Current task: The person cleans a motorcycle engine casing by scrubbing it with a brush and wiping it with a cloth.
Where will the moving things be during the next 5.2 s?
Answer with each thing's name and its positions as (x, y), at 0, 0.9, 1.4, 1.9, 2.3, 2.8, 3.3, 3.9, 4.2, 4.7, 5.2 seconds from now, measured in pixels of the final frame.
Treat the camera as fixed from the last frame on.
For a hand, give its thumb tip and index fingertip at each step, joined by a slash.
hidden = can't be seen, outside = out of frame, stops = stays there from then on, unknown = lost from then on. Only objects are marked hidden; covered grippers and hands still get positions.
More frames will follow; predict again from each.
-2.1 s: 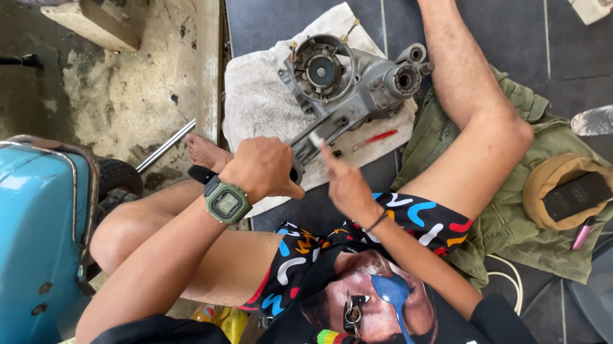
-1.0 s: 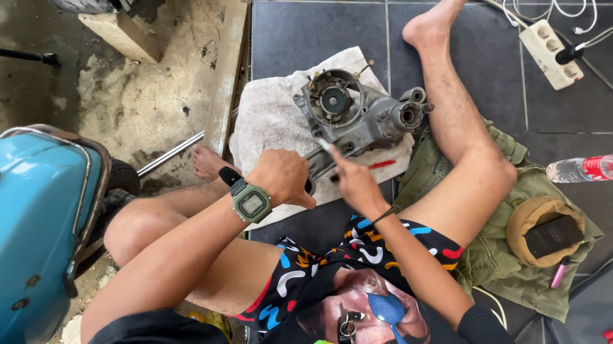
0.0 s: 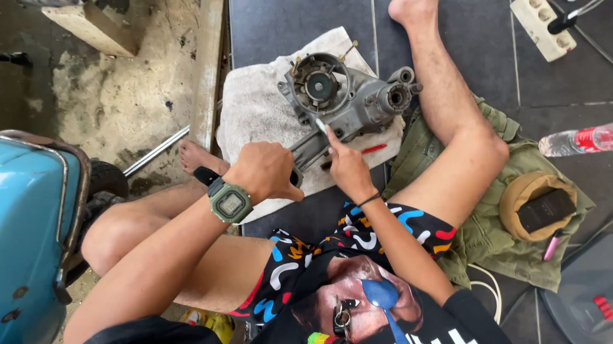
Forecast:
blue and white toothbrush: (324, 129) (310, 137) (319, 132) (330, 125) (331, 125) (306, 144) (319, 133) (318, 130) (304, 137) stops
right hand: (336, 152)/(326, 126) (325, 158)/(310, 134) (333, 153)/(318, 130) (344, 149)/(332, 123) (341, 148)/(331, 123) (320, 167)/(306, 143) (330, 156)/(318, 131) (333, 150)/(319, 128) (323, 158)/(305, 134) (321, 160)/(304, 138) (317, 160)/(302, 135)

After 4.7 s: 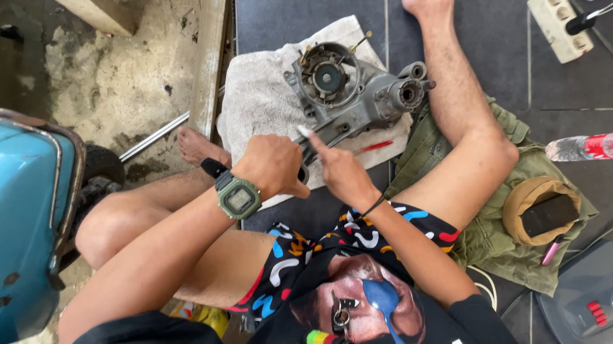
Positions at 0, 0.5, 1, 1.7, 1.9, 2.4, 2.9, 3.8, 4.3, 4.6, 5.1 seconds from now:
grey metal engine casing: (355, 100) (356, 101) (358, 104) (354, 108) (350, 105) (329, 67) (277, 99) (280, 84) (288, 83) (294, 81) (289, 73)
blue and white toothbrush: (307, 134) (305, 134) (409, 144) (421, 108) (416, 94) (392, 11) (268, 34) (398, 58) (315, 149) (321, 147) (381, 109)
short hollow metal cylinder: hidden hidden hidden hidden hidden (268, 136) (268, 136) (268, 136) (268, 136) (302, 129) (374, 95)
left hand: (303, 191)/(275, 174) (302, 190)/(272, 176) (293, 195)/(271, 147) (318, 190)/(313, 174) (332, 176)/(320, 160) (369, 177)/(359, 162) (370, 149)/(352, 133) (388, 74)/(365, 63) (399, 54)/(383, 38) (412, 51)/(397, 37) (400, 17)/(384, 11)
right hand: (324, 156)/(308, 133) (321, 156)/(307, 130) (385, 143)/(402, 131) (378, 105)/(421, 97) (378, 95)/(410, 87) (363, 39)/outside (267, 62)/(254, 31) (355, 73)/(355, 72) (301, 143)/(304, 136) (314, 142)/(319, 135) (354, 123)/(382, 106)

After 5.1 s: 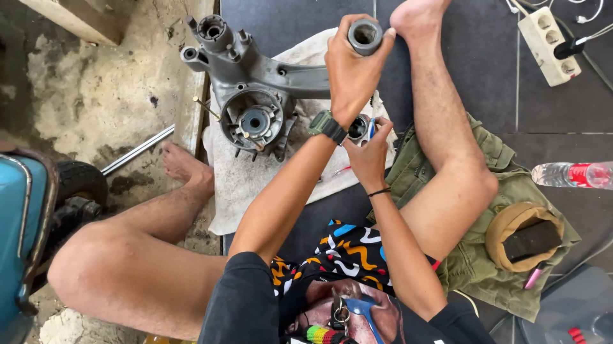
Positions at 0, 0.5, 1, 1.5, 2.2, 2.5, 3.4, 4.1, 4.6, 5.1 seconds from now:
grey metal engine casing: (273, 81) (277, 79) (285, 75) (278, 83) (285, 95) (284, 96) (279, 108) (304, 101) (303, 96) (304, 103)
blue and white toothbrush: (372, 124) (381, 112) (391, 101) (400, 108) (369, 126) (370, 107) (373, 98) (394, 100) (396, 108) (342, 140)
left hand: (393, 36)/(375, 28) (408, 47)/(392, 37) (407, 55)/(385, 27) (164, 44)/(165, 49) (181, 56)/(196, 70) (175, 78)/(193, 90) (183, 106)/(195, 114) (217, 99)/(226, 107) (208, 85)/(200, 75) (302, 86)/(294, 64)
right hand: (342, 137)/(373, 120) (347, 107)/(370, 92) (364, 107)/(382, 95) (359, 117)/(394, 96) (350, 118)/(366, 107) (353, 105)/(366, 92) (347, 105)/(366, 81) (371, 102)/(395, 80) (385, 127)/(398, 109) (347, 164)/(343, 137)

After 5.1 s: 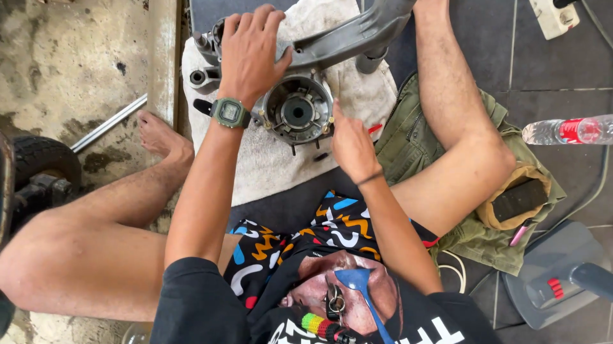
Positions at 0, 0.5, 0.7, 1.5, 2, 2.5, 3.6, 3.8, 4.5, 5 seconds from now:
blue and white toothbrush: (336, 103) (339, 105) (338, 103) (338, 112) (337, 99) (341, 124) (338, 134) (341, 129) (340, 121) (355, 102)
left hand: (288, 40)/(278, 12) (275, 35)/(264, 15) (274, 32)/(262, 24) (271, 30)/(261, 24) (270, 24)/(260, 19) (270, 24)/(260, 18) (272, 29)/(260, 23) (274, 32)/(262, 26) (273, 27)/(259, 20) (272, 34)/(261, 24)
right hand: (342, 130)/(338, 100) (350, 140)/(350, 107) (351, 141)/(350, 107) (344, 147)/(344, 118) (342, 139)/(347, 104) (345, 168)/(349, 131) (342, 177)/(346, 140) (345, 170)/(349, 134) (350, 159)/(349, 127) (354, 127)/(361, 103)

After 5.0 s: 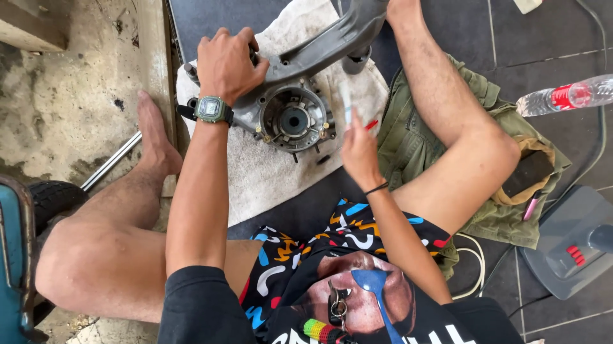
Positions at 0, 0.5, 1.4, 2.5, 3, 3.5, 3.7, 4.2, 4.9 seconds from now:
blue and white toothbrush: (348, 107) (372, 53) (368, 54) (324, 106) (326, 113) (323, 106) (330, 127) (326, 105) (329, 118)
right hand: (351, 131)/(354, 107) (341, 63)/(369, 41) (337, 59)/(369, 36) (345, 146)/(331, 110) (346, 151)/(334, 117) (343, 143)/(328, 109) (347, 165)/(337, 133) (347, 146)/(331, 109) (343, 156)/(335, 122)

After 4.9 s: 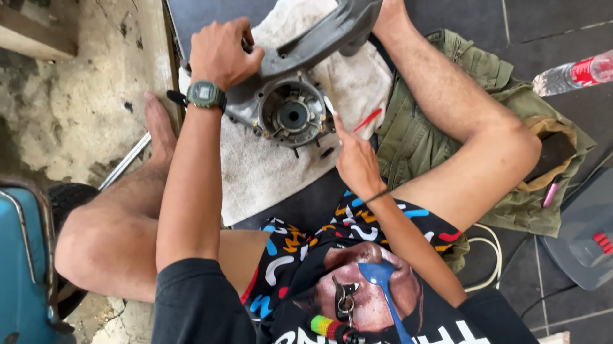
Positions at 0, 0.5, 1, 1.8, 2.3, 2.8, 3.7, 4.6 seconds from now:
grey metal engine casing: (281, 64) (278, 63) (278, 63) (271, 70) (268, 68) (269, 69) (267, 68) (274, 62)
blue and white toothbrush: (330, 108) (331, 118) (332, 124) outside (583, 159) (606, 165) (602, 164) (343, 116)
left hand: (252, 48)/(244, 45) (251, 47)/(241, 42) (250, 48)/(241, 42) (246, 49)/(235, 44) (240, 47)/(229, 45) (240, 49)/(231, 46) (238, 47)/(230, 44) (245, 41)/(233, 36)
right hand: (347, 147)/(337, 112) (342, 156)/(336, 123) (342, 160)/(337, 128) (579, 182)/(587, 192) (524, 173)/(569, 173) (565, 162)/(581, 174) (562, 159)/(565, 170) (354, 153)/(348, 121)

